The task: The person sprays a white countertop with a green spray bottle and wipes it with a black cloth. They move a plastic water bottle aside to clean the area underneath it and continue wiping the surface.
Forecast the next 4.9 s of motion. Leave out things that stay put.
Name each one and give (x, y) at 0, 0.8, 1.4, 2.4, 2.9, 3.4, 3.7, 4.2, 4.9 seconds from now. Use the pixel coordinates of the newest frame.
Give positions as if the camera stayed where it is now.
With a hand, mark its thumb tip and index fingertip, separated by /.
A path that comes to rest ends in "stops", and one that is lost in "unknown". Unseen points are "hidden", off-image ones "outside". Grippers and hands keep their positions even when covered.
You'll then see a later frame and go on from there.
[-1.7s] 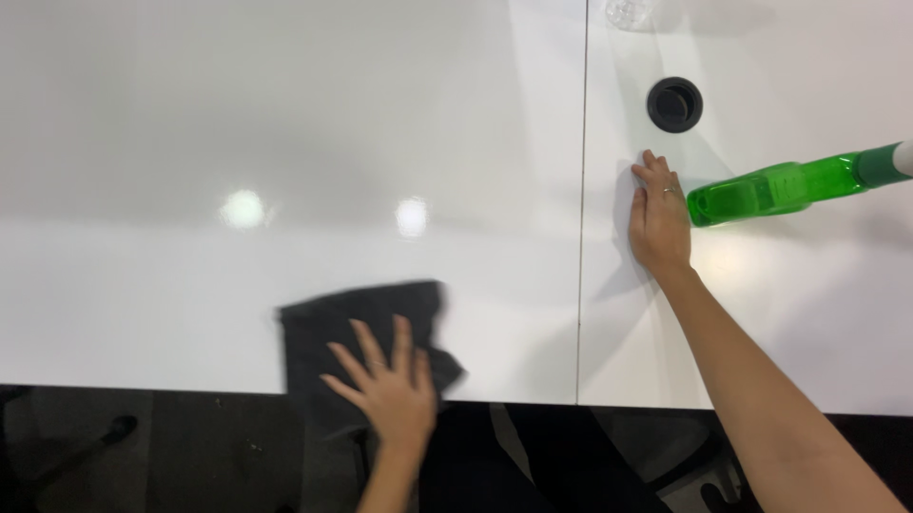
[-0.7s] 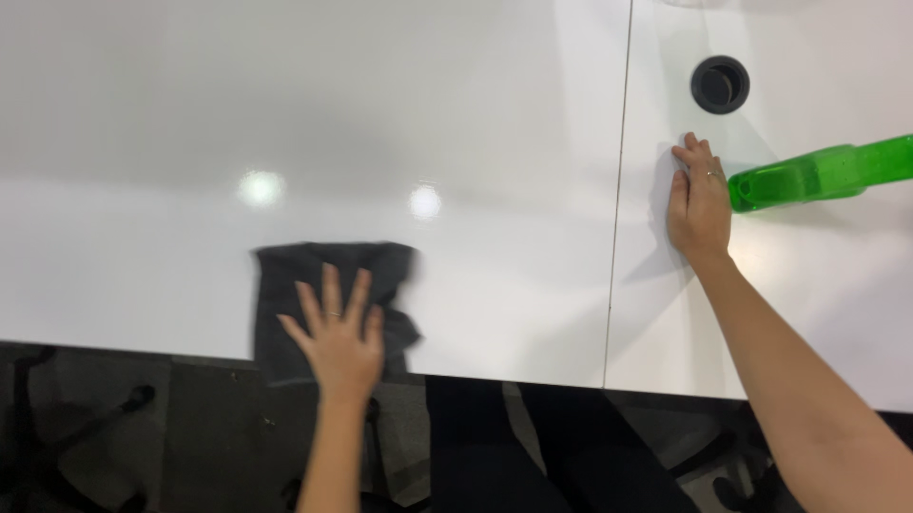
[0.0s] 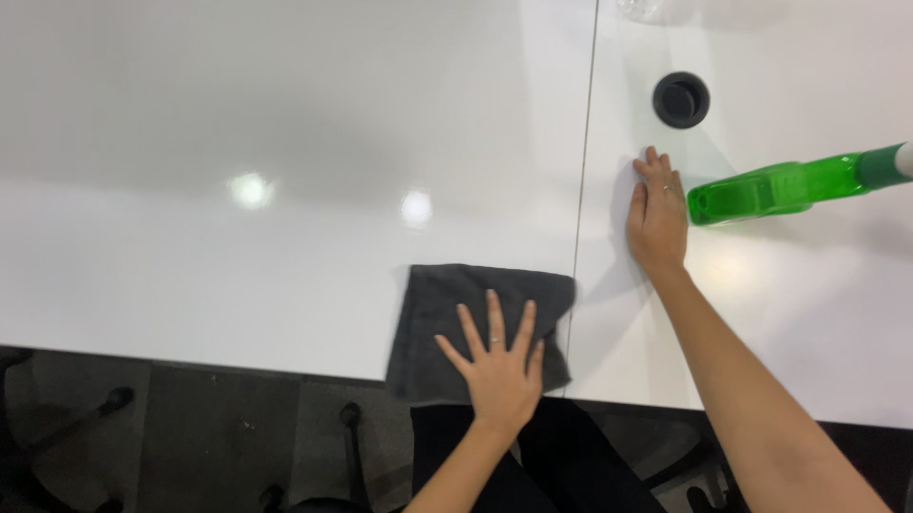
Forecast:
black cloth: (481, 332) (517, 222) (314, 243) (496, 274) (505, 117) (456, 83) (295, 126) (449, 260) (469, 132)
left hand: (541, 343)/(532, 302) (575, 213)/(564, 171) (360, 236)/(344, 201) (557, 264)/(541, 222) (564, 98)/(543, 54) (506, 82)/(493, 40) (335, 116)/(316, 78) (506, 255)/(490, 216) (531, 115)/(511, 71)
right hand: (642, 188)/(636, 165) (645, 211)/(634, 191) (707, 210)/(694, 191) (639, 179)/(636, 171) (629, 179)/(634, 174) (651, 174)/(656, 171) (665, 168)/(669, 167) (651, 158)/(658, 154) (612, 171)/(620, 168)

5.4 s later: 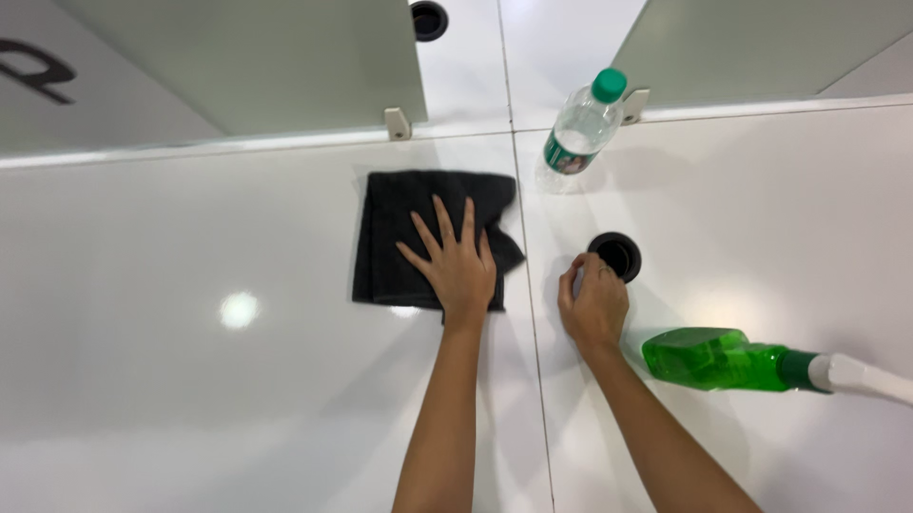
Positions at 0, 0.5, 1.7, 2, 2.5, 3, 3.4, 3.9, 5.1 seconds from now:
black cloth: (435, 241) (386, 384) (388, 363) (385, 363) (386, 359) (388, 352) (388, 352) (388, 352) (418, 334)
clear plastic water bottle with green cap: (578, 137) (578, 137) (349, 140) (349, 133) (366, 127) stops
green spray bottle: (750, 366) (750, 366) (750, 366) (750, 366) (750, 366) (750, 366) (750, 366) (750, 366) (674, 289)
left hand: (484, 235)/(469, 200) (434, 376)/(419, 340) (434, 344)/(407, 311) (434, 343)/(404, 311) (435, 340)/(400, 310) (397, 298)/(340, 286) (572, 310)/(498, 281) (569, 258)/(507, 226) (493, 334)/(474, 289)
right hand: (571, 271)/(579, 265) (566, 215)/(658, 198) (328, 121)/(338, 65) (343, 131)/(342, 55) (346, 143)/(327, 67) (406, 153)/(383, 134) (533, 306)/(474, 254) (592, 319)/(593, 301) (646, 240)/(675, 208)

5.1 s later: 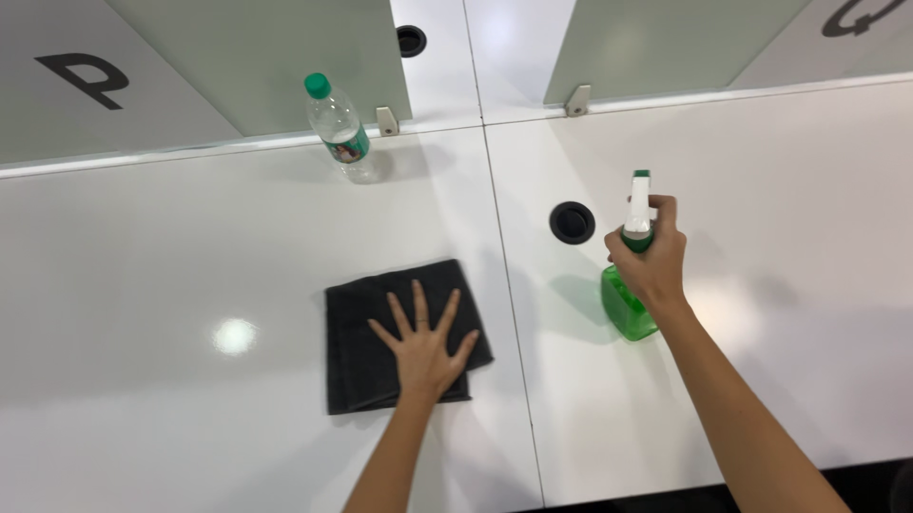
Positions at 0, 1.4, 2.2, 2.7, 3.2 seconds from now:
black cloth: (404, 338) (422, 335) (421, 344) (420, 345) (415, 355)
green spray bottle: (632, 275) (673, 495) (787, 418) outside (886, 333)
left hand: (476, 333)/(455, 291) (490, 326)/(471, 287) (487, 338)/(474, 301) (484, 336)/(471, 300) (477, 341)/(462, 306)
right hand: (613, 235)/(637, 204) (626, 431)/(632, 429) (750, 359)/(751, 348) (775, 452)/(774, 443) (898, 296)/outside

